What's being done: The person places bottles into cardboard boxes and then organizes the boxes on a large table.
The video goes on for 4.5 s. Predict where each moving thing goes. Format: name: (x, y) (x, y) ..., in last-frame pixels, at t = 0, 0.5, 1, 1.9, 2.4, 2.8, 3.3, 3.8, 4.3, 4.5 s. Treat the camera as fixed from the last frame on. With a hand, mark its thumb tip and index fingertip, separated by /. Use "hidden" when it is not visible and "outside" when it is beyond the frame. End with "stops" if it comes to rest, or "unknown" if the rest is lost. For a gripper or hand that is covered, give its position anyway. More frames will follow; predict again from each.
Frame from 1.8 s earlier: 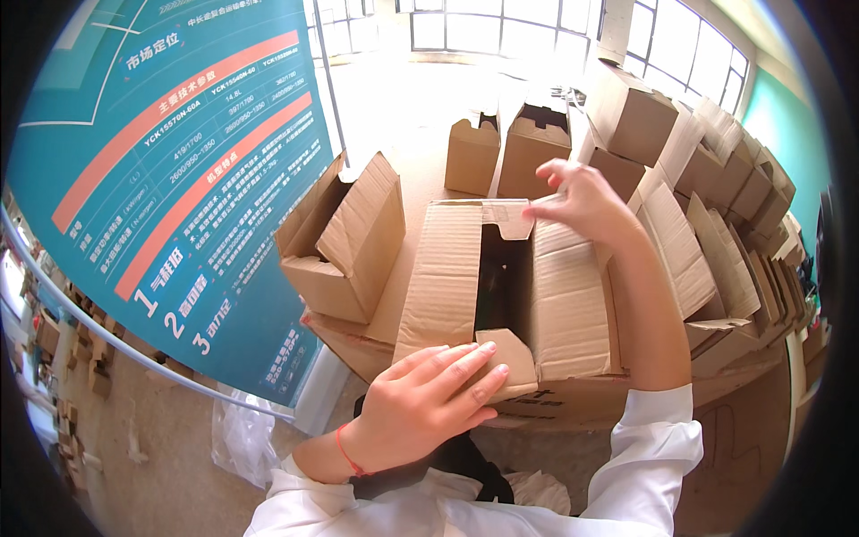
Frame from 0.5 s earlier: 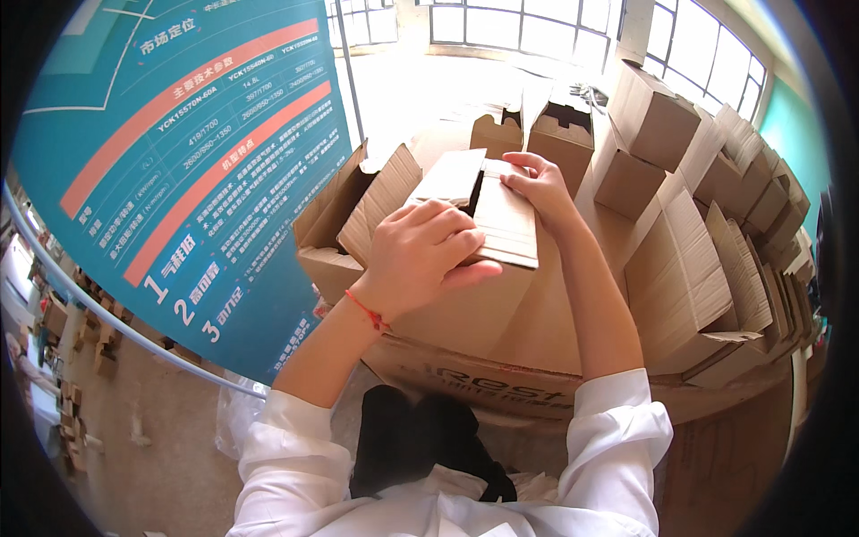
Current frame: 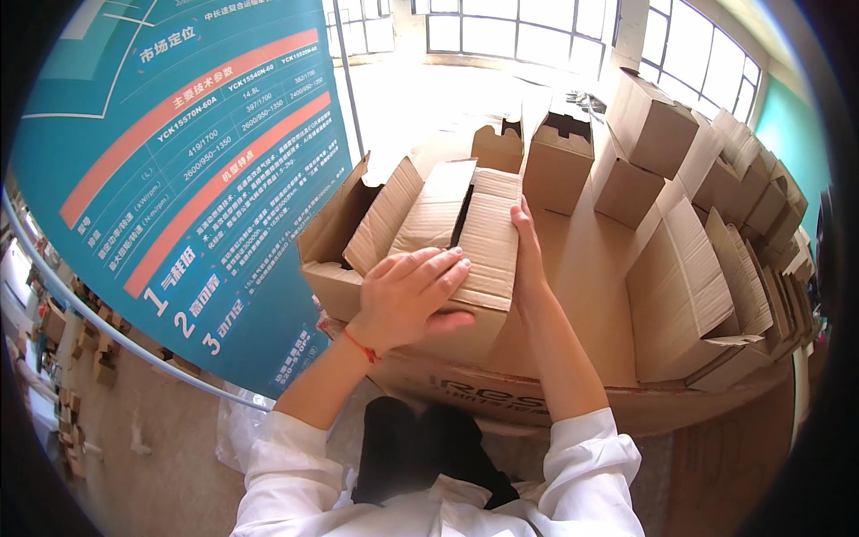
brown cardboard box: (454, 255) (446, 237) (448, 247) stops
brown cardboard box: (685, 298) (685, 298) (685, 298) (684, 309) (591, 318) (599, 297) (601, 317) (593, 310) (574, 300) (570, 298)
left hand: (473, 311)/(465, 262) (500, 294)/(477, 246) (496, 294)/(477, 242) (509, 294)/(489, 241) (483, 263)/(476, 238) (577, 462)/(611, 376) (565, 424)/(527, 397) (566, 416)/(547, 405) (570, 419)/(545, 399) (559, 420)/(547, 393)
right hand: (513, 208)/(506, 195) (501, 194)/(500, 184) (686, 287)/(731, 248) (715, 333)/(709, 311) (527, 426)/(549, 388) (550, 509)/(554, 428) (642, 446)/(627, 367) (613, 262)/(598, 227) (581, 249)/(572, 205) (584, 234)/(573, 213)

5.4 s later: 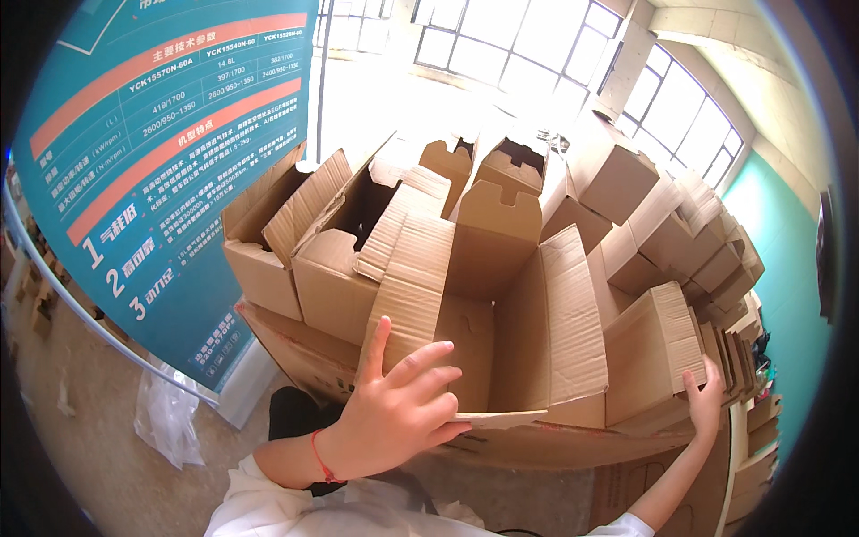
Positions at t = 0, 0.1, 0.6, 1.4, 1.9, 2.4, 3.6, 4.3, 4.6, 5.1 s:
brown cardboard box: (486, 320) (484, 319) (484, 321) (483, 322) (479, 332) (482, 336) (484, 343) (483, 341) (485, 341) (489, 335)
brown cardboard box: (655, 360) (652, 356) (638, 362) (634, 363) (645, 357) (646, 359) (620, 358) stops
clear bottle with green cap and label: hidden hidden hidden hidden hidden hidden (722, 309) (487, 345) (451, 348) (451, 348)
left hand: (464, 428)/(427, 420) (463, 425)/(427, 419) (461, 427)/(427, 419) (454, 429)/(417, 422) (448, 446)/(410, 435) (446, 448)/(411, 436) (442, 452)/(409, 439) (452, 442)/(421, 429) stops
right hand: (687, 372)/(706, 355) (681, 370)/(690, 359) (675, 355)/(663, 359) (636, 398)/(631, 384) (631, 388)/(628, 374) (624, 377)/(622, 366) (770, 333)/(780, 319) (497, 359)/(496, 332) (509, 394)/(506, 378) (540, 406)/(569, 351)

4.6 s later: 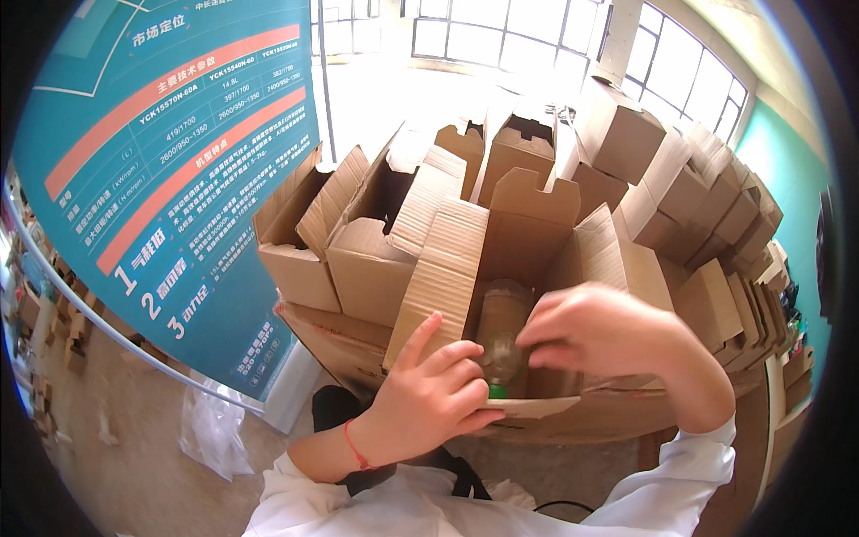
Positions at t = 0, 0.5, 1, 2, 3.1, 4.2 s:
brown cardboard box: (517, 306) (521, 301) (518, 302) (513, 304) (537, 300) (518, 311)
brown cardboard box: (642, 293) (642, 293) (647, 292) (677, 300) stops
left hand: (496, 411)/(466, 399) (497, 405)/(461, 396) (498, 405)/(461, 397) (485, 409)/(452, 401) (530, 403)/(559, 368) (530, 430)/(569, 359)
right hand: (546, 354)/(541, 339) (579, 369)/(600, 310) (630, 311)/(628, 276) (582, 198)/(577, 179) (582, 195)/(545, 206) (522, 220)/(520, 215)

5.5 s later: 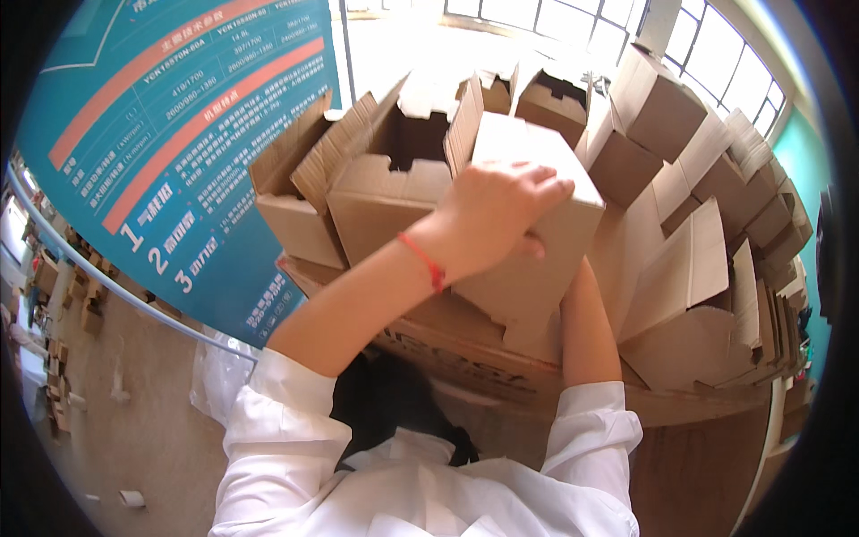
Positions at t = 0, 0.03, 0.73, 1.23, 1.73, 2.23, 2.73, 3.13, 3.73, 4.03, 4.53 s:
brown cardboard box: (526, 222) (517, 225) (522, 207) (501, 208) (506, 208) stops
brown cardboard box: (687, 309) (687, 309) (687, 309) (687, 309) (687, 309) (688, 307) (671, 287) (662, 267) (611, 257) (592, 257) (610, 254)
left hand: (542, 250)/(574, 185) (538, 245)/(567, 181) (527, 225)/(555, 167) (505, 255)/(540, 209) (546, 268)/(531, 211) (548, 262)/(534, 208) (634, 297)/(658, 265) (590, 345)/(590, 315) (566, 359)/(558, 349) (562, 368)/(557, 348) (555, 359)/(559, 345)
right hand: (533, 197)/(535, 176) (530, 198)/(532, 177) (532, 275)/(544, 241) (547, 259)/(530, 250) (598, 265)/(632, 234) (677, 298)/(690, 289) (608, 382)/(614, 354) (657, 349)/(670, 309) (624, 231)/(624, 188) (612, 221)/(610, 191) (718, 237)/(726, 224)

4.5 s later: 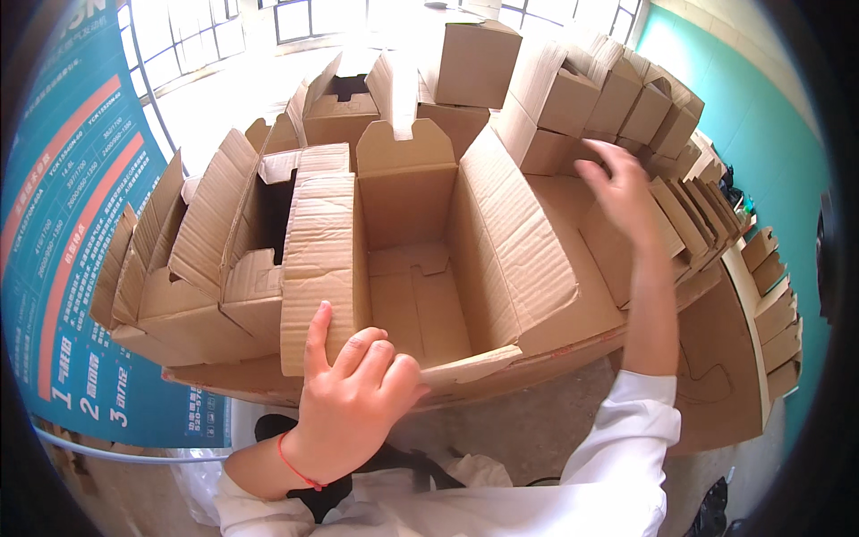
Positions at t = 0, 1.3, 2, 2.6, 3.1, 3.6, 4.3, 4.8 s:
brown cardboard box: (413, 262) (418, 268) (424, 266) (418, 271) (426, 259) (426, 263) (428, 269) (438, 267)
brown cardboard box: (628, 252) (632, 231) (630, 244) stops
clear bottle with green cap: hidden hidden (632, 191) (581, 155) (415, 286) (406, 288) (397, 296) (397, 296)
left hand: (414, 386)/(398, 379) (420, 388)/(405, 377) (423, 386)/(401, 377) (419, 382)/(401, 371) (425, 377)/(408, 369) (430, 381)/(409, 371) (426, 384)/(408, 365) (430, 394)/(420, 358)
right hand: (585, 164)/(593, 145) (659, 241)/(659, 228) (625, 205)/(638, 176) (638, 135)/(645, 64) (451, 293)/(407, 272) (442, 344)/(428, 326) (444, 203)/(474, 116) (526, 173)/(502, 117)

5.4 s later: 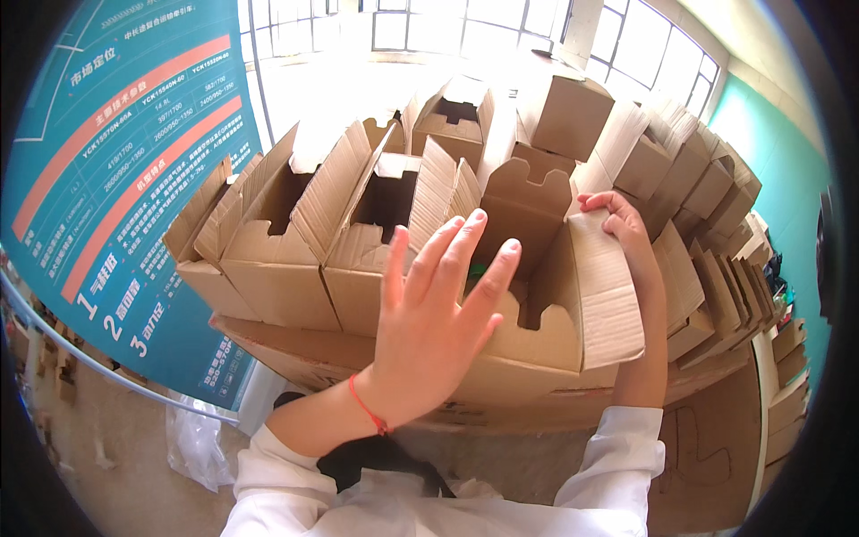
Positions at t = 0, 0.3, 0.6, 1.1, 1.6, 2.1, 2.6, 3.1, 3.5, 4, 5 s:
brown cardboard box: (526, 285) (539, 286) (536, 285) (533, 283) (522, 289) (524, 284) (496, 230) (488, 234) (493, 234) stops
brown cardboard box: (682, 295) (682, 295) (682, 295) (682, 295) (682, 295) (682, 295) (682, 295) (682, 295) (677, 301) (614, 301) (601, 301)
left hand: (487, 315)/(512, 255) (521, 340)/(558, 289) (535, 380)/(549, 306) (529, 362)/(487, 318) (536, 377)/(549, 312) (522, 369)/(541, 312) (516, 279)/(520, 236) (523, 277)/(531, 227) (524, 280)/(531, 230) (529, 275)/(532, 228) (518, 316)/(537, 258)
right hand: (608, 229)/(589, 203) (594, 197)/(577, 169) (568, 178)/(553, 189) (589, 189)/(575, 196) (521, 209)/(512, 199) (566, 377)/(550, 312) (504, 320)/(512, 295) (519, 315)/(534, 282) (683, 304)/(693, 306) (554, 314)/(575, 303) (604, 349)/(614, 356)

